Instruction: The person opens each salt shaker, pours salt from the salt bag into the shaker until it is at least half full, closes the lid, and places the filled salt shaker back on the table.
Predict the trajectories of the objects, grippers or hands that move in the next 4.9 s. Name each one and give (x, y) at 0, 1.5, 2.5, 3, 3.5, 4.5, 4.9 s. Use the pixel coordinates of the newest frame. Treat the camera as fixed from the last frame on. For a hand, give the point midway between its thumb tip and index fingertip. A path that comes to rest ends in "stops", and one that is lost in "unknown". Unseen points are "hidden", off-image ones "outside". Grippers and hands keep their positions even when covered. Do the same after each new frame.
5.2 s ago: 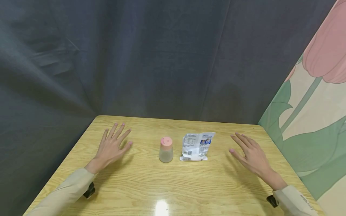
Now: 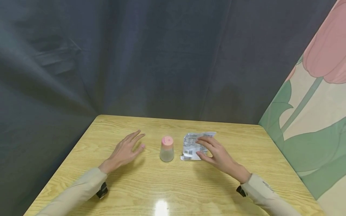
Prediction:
clear glass salt shaker jar: (167, 154) (167, 154) (167, 154) (167, 154) (167, 156) (168, 161) (168, 162)
pink shaker lid: (168, 142) (168, 142) (168, 142) (168, 142) (166, 143) (167, 148) (167, 149)
left hand: (148, 140) (156, 140) (164, 143) (167, 144) (171, 146) (178, 154) (177, 156)
right hand: (200, 148) (187, 146) (176, 144) (171, 142) (170, 144) (168, 148) (170, 146)

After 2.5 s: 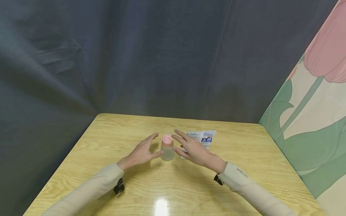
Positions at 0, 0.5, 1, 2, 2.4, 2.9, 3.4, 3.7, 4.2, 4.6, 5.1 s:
clear glass salt shaker jar: (168, 152) (168, 152) (167, 154) (168, 160) (168, 161) hidden hidden hidden (169, 161) stops
pink shaker lid: (168, 141) (168, 141) (166, 142) (167, 147) stops
left hand: (164, 142) (167, 143) (171, 145) (178, 153) (178, 154) (179, 151) (180, 150) (181, 150) (180, 155) (180, 153) (178, 153)
right hand: (176, 143) (172, 141) (170, 143) (168, 147) (170, 145) (170, 143) (171, 144) (171, 145) stops

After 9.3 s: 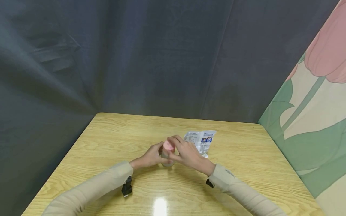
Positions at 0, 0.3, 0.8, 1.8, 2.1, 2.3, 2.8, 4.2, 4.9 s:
pink shaker lid: (169, 147) (169, 147) (169, 146) (170, 145) (170, 146) (171, 146) (173, 147) (187, 163) (188, 170)
right hand: (171, 145) (172, 145) (171, 145) (173, 144) (173, 144) (173, 144) (176, 146) (190, 164) (192, 170)

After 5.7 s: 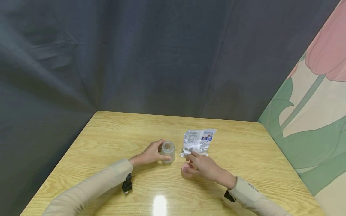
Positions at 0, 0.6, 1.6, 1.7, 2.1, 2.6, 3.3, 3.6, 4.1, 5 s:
right hand: (189, 166) (192, 160) (201, 152) (202, 152) (205, 153) (209, 153) (203, 148) (202, 150) (202, 151) (200, 147)

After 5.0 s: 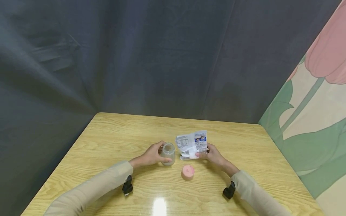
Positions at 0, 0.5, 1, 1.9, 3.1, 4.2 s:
white printed salt bag: (192, 145) (192, 144) (192, 138) (192, 136) (196, 133) (196, 134)
right hand: (200, 149) (200, 149) (202, 143) (203, 139) (202, 138) (200, 140)

